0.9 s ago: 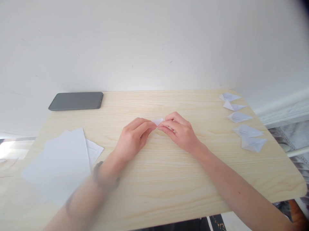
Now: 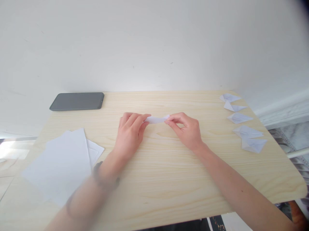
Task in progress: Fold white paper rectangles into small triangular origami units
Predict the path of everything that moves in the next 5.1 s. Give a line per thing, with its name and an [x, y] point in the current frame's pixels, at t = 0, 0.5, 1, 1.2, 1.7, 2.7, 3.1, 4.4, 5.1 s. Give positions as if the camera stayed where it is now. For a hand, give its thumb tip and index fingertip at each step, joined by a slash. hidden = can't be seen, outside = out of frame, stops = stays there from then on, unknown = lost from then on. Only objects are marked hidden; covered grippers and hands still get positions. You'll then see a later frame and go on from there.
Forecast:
white paper origami piece: [156, 119] [149, 127] [144, 134] [145, 134] [145, 135] [146, 135] [147, 137] [146, 137] [152, 125]
left hand: [146, 124]/[150, 117] [156, 129]/[155, 124] [154, 128]/[155, 133] [153, 128]/[153, 132] [156, 132]/[155, 135] [156, 133]/[154, 136] [158, 135]/[157, 137] [155, 135]/[154, 138] [154, 131]/[153, 122]
right hand: [168, 122]/[168, 120] [167, 126]/[163, 126] [164, 137]/[157, 136] [164, 137]/[160, 137] [164, 138]/[160, 139] [169, 137]/[169, 140] [162, 138]/[164, 143] [165, 141]/[165, 144] [168, 129]/[169, 136]

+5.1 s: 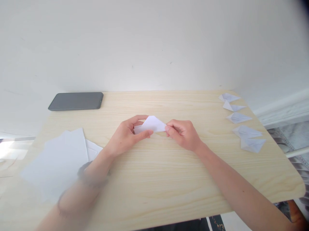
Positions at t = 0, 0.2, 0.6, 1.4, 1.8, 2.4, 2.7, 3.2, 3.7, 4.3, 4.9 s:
white paper origami piece: [151, 125] [160, 119] [159, 125] [156, 127] [155, 128] [159, 128] [159, 128] [161, 127] [160, 130] [160, 129] [158, 123]
left hand: [153, 131]/[152, 122] [149, 124]/[147, 122] [148, 124]/[143, 124] [150, 130]/[150, 129] [150, 131]/[151, 130] [148, 128]/[148, 128] [149, 129]/[146, 129] [150, 129]/[150, 130] [151, 131]/[151, 133] [152, 132]/[151, 133] [151, 129]/[150, 132]
right hand: [167, 129]/[168, 136] [170, 123]/[168, 123] [167, 128]/[167, 125] [166, 130]/[162, 129] [164, 130]/[162, 130] [164, 128]/[163, 129] [164, 128]/[164, 129] [165, 127]/[164, 127] [164, 129]/[162, 130] [164, 128]/[162, 129] [164, 126]/[161, 122]

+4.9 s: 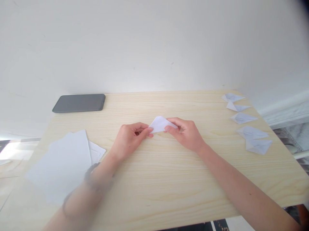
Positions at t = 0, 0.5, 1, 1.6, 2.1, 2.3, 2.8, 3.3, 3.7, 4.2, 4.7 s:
white paper origami piece: [160, 124] [159, 131] [158, 131] [153, 121] [154, 120] stops
left hand: [153, 130]/[152, 134] [148, 129]/[148, 129] [147, 140]/[150, 136] [154, 145]/[147, 126] [152, 143]/[150, 125] [153, 142]/[150, 124] [152, 144]/[150, 124] [150, 144]/[149, 124] [151, 144]/[148, 125] [152, 141]/[150, 123] [151, 139]/[150, 124]
right hand: [166, 127]/[163, 123] [169, 126]/[164, 125] [167, 138]/[166, 132] [168, 131]/[162, 129] [169, 137]/[162, 125] [169, 136]/[160, 124] [168, 135]/[160, 124] [166, 133]/[159, 124] stops

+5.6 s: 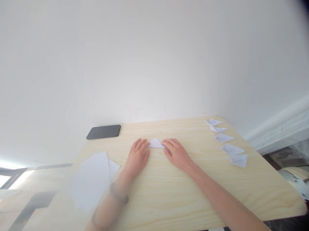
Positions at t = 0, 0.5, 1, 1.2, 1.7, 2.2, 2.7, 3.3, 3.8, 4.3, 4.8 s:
white paper origami piece: [155, 144] [155, 147] [155, 146] [156, 146] [156, 148] [156, 148] [154, 140] [162, 146] [158, 151] stops
left hand: [148, 151]/[150, 144] [149, 152]/[149, 145] [149, 152]/[150, 145] [149, 152]/[150, 149] [148, 153]/[150, 152] [149, 154]/[151, 148] [155, 142]/[152, 134] [159, 148]/[159, 140] [155, 142]/[160, 143] [157, 142]/[161, 147] [156, 143]/[159, 145]
right hand: [166, 149]/[160, 144] [166, 150]/[161, 145] [167, 150]/[161, 145] [167, 150]/[162, 150] [166, 151]/[162, 148] [164, 152]/[161, 151] [163, 146]/[160, 147] [166, 144]/[164, 143] [165, 149]/[161, 149] [165, 150]/[165, 149] [167, 150]/[160, 148]

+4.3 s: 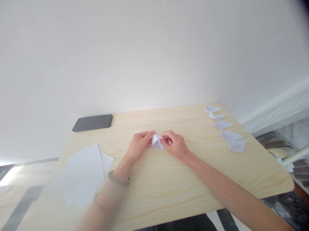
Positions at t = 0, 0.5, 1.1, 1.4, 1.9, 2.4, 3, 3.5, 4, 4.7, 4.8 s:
white paper origami piece: [157, 141] [154, 142] [154, 142] [155, 143] [157, 140] [158, 137] [156, 135] [161, 142] [159, 138] [158, 141] [157, 144]
left hand: [155, 132]/[159, 137] [153, 133]/[156, 134] [154, 133]/[156, 133] [155, 134]/[156, 134] [156, 135]/[154, 129] [156, 136]/[159, 136] [160, 141]/[160, 140] [162, 146]/[161, 152] [160, 141]/[160, 148] [155, 136]/[155, 145] [156, 137]/[157, 142]

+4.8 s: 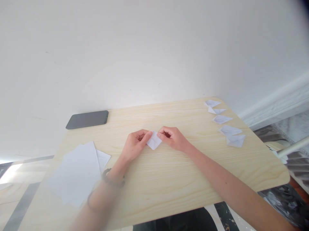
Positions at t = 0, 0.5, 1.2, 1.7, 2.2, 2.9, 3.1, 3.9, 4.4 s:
left hand: [152, 133]/[154, 139] [150, 131]/[151, 134] [152, 142]/[150, 130] [151, 142]/[152, 137] [149, 139]/[151, 138] [151, 135]/[151, 132] [150, 135]/[149, 132] [149, 137]/[147, 135] [151, 138]/[153, 141]
right hand: [159, 135]/[162, 140] [158, 137]/[162, 142] [161, 134]/[168, 140] [160, 140]/[157, 136] [159, 135]/[160, 136] [155, 133]/[162, 136] [155, 133]/[162, 136] [156, 137]/[158, 134] [158, 137]/[163, 143]

